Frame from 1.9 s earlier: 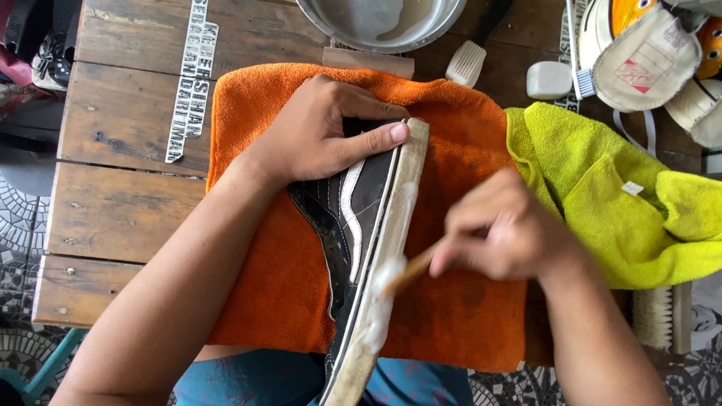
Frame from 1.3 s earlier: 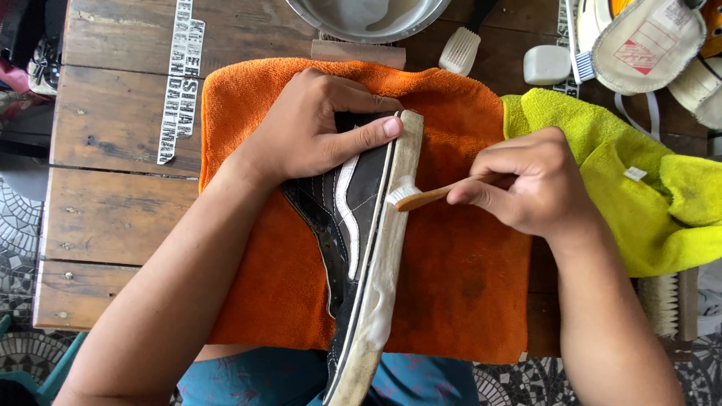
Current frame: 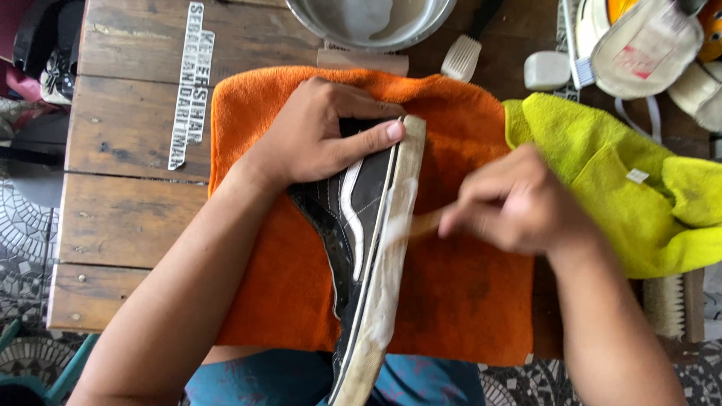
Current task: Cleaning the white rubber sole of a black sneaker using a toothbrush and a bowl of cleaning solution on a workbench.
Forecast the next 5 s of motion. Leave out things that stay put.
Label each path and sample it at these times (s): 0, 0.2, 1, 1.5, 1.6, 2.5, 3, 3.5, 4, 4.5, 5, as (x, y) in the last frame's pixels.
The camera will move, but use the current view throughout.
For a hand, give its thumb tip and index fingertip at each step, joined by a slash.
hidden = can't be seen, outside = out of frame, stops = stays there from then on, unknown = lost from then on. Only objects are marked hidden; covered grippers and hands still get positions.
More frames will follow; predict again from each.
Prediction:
wooden toothbrush: (429, 223) (426, 280) (430, 222) (429, 230) (418, 304) (442, 204) (427, 267) (446, 177) (427, 258) (439, 183) (419, 294)
right hand: (440, 220)/(443, 229) (431, 278)/(449, 283) (434, 225)/(443, 235) (433, 236)/(442, 244) (419, 309)/(473, 283) (453, 208)/(478, 217) (431, 268)/(464, 260) (453, 180)/(481, 197) (430, 259)/(467, 257) (449, 186)/(484, 206) (425, 289)/(436, 300)

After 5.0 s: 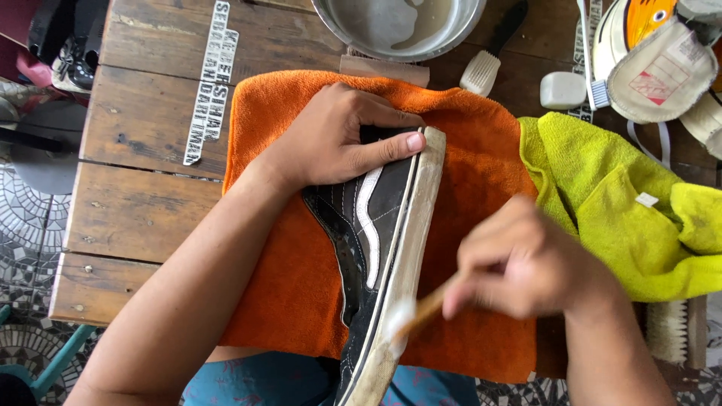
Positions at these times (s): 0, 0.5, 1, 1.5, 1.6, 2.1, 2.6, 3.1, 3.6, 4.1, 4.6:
wooden toothbrush: (433, 304) (438, 254) (444, 244) (439, 272) (460, 198) (481, 190) (509, 178) (478, 168) (481, 126) (473, 131) (504, 129)
left hand: (423, 145)/(426, 133) (424, 144)/(428, 134) (422, 145)/(424, 131) (423, 146)/(427, 132) (423, 145)/(427, 128) (424, 146)/(428, 136) (424, 144)/(423, 143) (423, 143)/(428, 131) (435, 151)/(428, 128) (427, 121)/(420, 121) (397, 79)/(392, 98)
right hand: (441, 300)/(449, 312) (448, 260)/(454, 267) (454, 245)/(458, 256) (449, 269)/(458, 278) (468, 201)/(499, 221) (489, 193)/(507, 204) (505, 186)/(530, 163) (481, 171)/(476, 153) (490, 137)/(492, 117) (477, 140)/(482, 119) (511, 146)/(505, 130)

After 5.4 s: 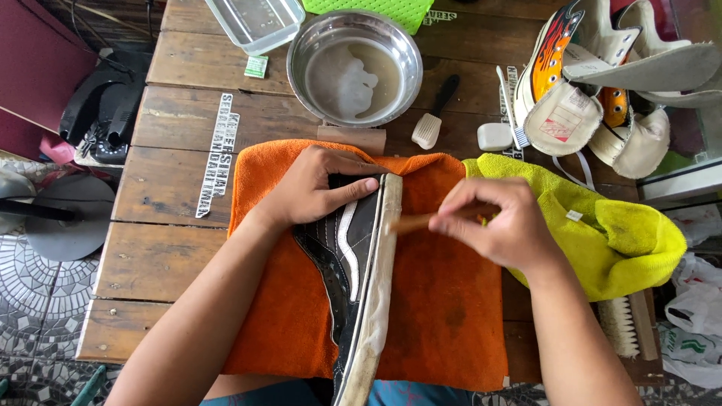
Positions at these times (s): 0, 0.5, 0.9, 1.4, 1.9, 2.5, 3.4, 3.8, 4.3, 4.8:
wooden toothbrush: (424, 222) (424, 237) (419, 232) (419, 238) (416, 236) (410, 258) (406, 289) (402, 277) (398, 299) (393, 280)
right hand: (431, 215)/(436, 216) (422, 232)/(435, 232) (420, 226)/(431, 226) (416, 229)/(427, 231) (416, 233)/(430, 232) (410, 255)/(426, 247) (410, 289)/(429, 271) (410, 272)/(421, 268) (403, 288)/(414, 295) (400, 279)/(413, 273)

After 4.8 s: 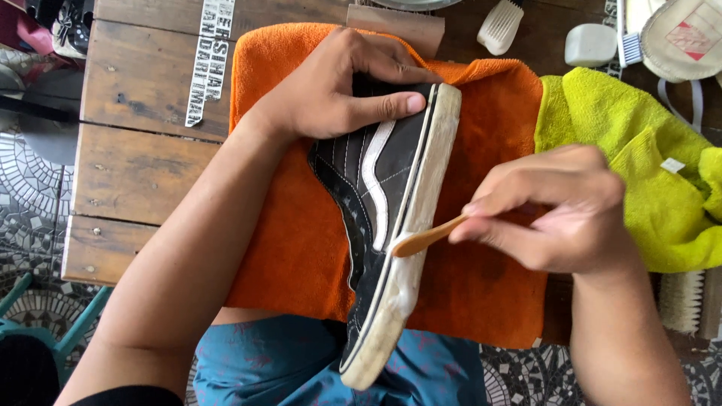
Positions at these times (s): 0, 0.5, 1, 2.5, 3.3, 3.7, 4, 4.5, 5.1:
wooden toothbrush: (440, 232) (441, 286) (458, 233) (475, 166) (476, 167) (484, 126) (481, 130) (483, 119) (492, 94)
right hand: (451, 232)/(470, 226) (449, 280)/(471, 271) (470, 219)/(490, 229) (476, 152)/(491, 166) (473, 158)/(491, 170) (495, 119)/(506, 128) (493, 123)/(502, 132) (494, 117)/(506, 125) (505, 93)/(519, 102)

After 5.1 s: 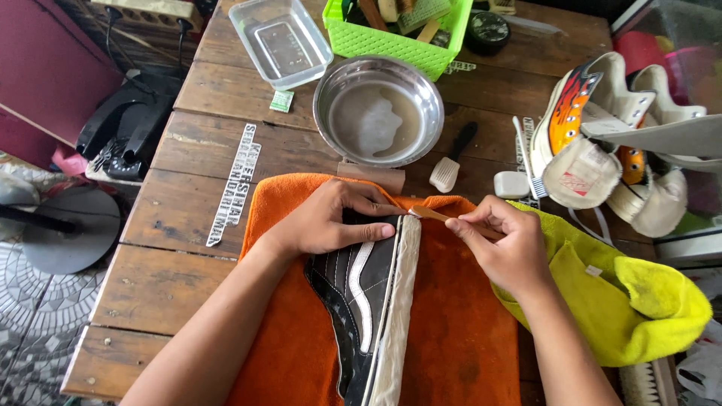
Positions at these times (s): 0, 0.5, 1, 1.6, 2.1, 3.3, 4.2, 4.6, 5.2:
wooden toothbrush: (444, 219) (449, 153) (427, 136) (419, 137) (422, 140) (424, 149) (430, 147) (435, 144) (425, 150)
right hand: (453, 218)/(465, 224) (457, 164)/(460, 158) (445, 149)/(429, 145) (446, 151)/(423, 141) (454, 160)/(433, 142) (447, 143)/(439, 139) (443, 148)/(441, 137) (452, 146)/(448, 137) (434, 146)/(432, 143)

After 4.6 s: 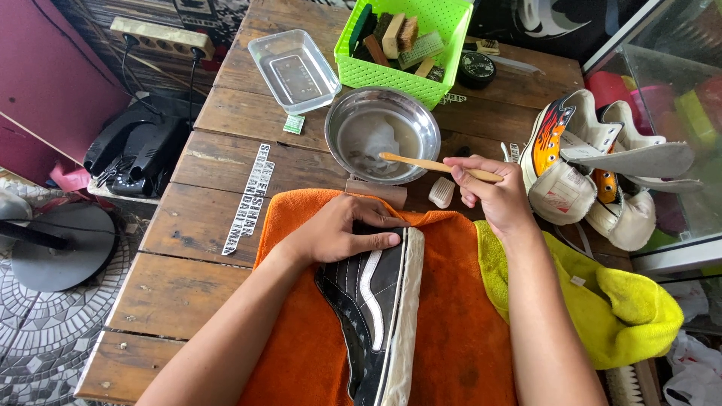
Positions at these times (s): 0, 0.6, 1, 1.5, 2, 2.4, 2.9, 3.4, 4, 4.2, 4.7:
wooden toothbrush: (435, 166) (428, 170) (426, 171) (428, 171) (435, 169) (445, 170) (446, 171) (438, 173) (450, 170) (447, 171) (447, 158)
left hand: (400, 242)/(410, 224) (400, 242)/(411, 224) (399, 241)/(410, 223) (402, 241)/(411, 225) (400, 244)/(410, 226) (399, 242)/(410, 198) (399, 240)/(408, 219) (396, 243)/(406, 225) (397, 242)/(404, 234) (397, 240)/(405, 210) (395, 245)/(408, 231)
right hand: (451, 167)/(447, 159) (436, 166)/(433, 165) (447, 162)/(439, 164) (434, 169)/(431, 170) (442, 165)/(437, 167) (450, 168)/(444, 171) (456, 172)/(449, 177) (441, 177)/(435, 176) (461, 168)/(457, 166) (458, 170)/(453, 169) (457, 161)/(454, 154)

